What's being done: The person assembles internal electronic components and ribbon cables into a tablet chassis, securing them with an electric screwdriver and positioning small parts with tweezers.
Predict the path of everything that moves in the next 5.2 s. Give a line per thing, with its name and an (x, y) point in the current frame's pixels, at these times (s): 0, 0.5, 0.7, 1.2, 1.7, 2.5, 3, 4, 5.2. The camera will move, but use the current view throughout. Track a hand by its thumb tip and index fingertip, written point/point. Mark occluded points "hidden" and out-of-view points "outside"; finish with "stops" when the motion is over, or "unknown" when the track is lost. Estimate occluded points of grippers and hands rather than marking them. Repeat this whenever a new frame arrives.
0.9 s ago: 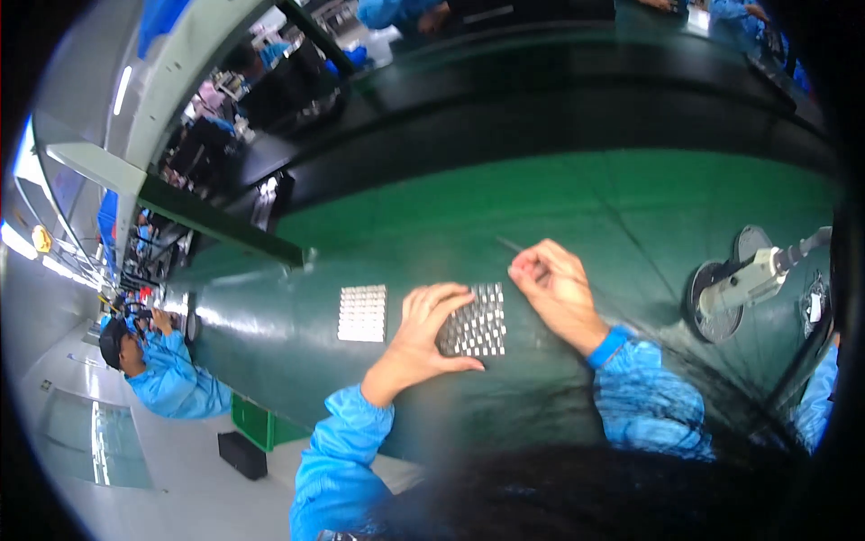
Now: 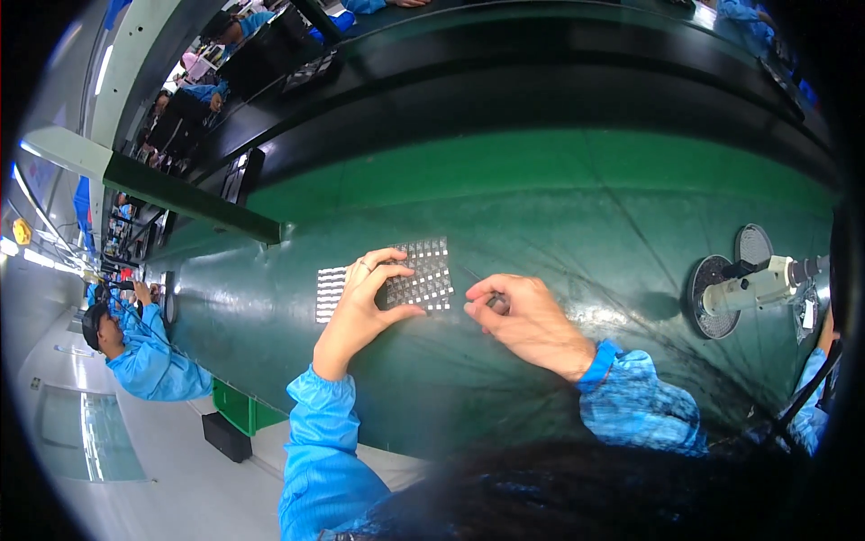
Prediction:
large clear sheet of small metal parts: (416, 275) (417, 273) (419, 277) (420, 274) (415, 280) (399, 288) stops
small notched clear sheet of metal parts: hidden (433, 279) (433, 283) (507, 255) (484, 309) stops
thin black strip: (495, 300) (472, 286) (473, 285) hidden hidden (163, 409) hidden hidden hidden
white electric screwdriver: (754, 287) (754, 287) (754, 287) (754, 287) (754, 287) hidden hidden (744, 291) (758, 221)
left hand: (418, 314)/(410, 273) (424, 308)/(415, 263) (430, 314)/(421, 270) (437, 300)/(432, 272) (441, 299)/(428, 263) (174, 416)/(175, 408) (258, 424)/(256, 423) unknown
right hand: (481, 312)/(480, 301) (455, 298)/(456, 272) (450, 300)/(459, 273) (530, 261)/(536, 228) (509, 325)/(517, 306) (458, 405)/(450, 396) (461, 451)/(458, 435) (696, 302)/(750, 262) (727, 191)/(724, 188)

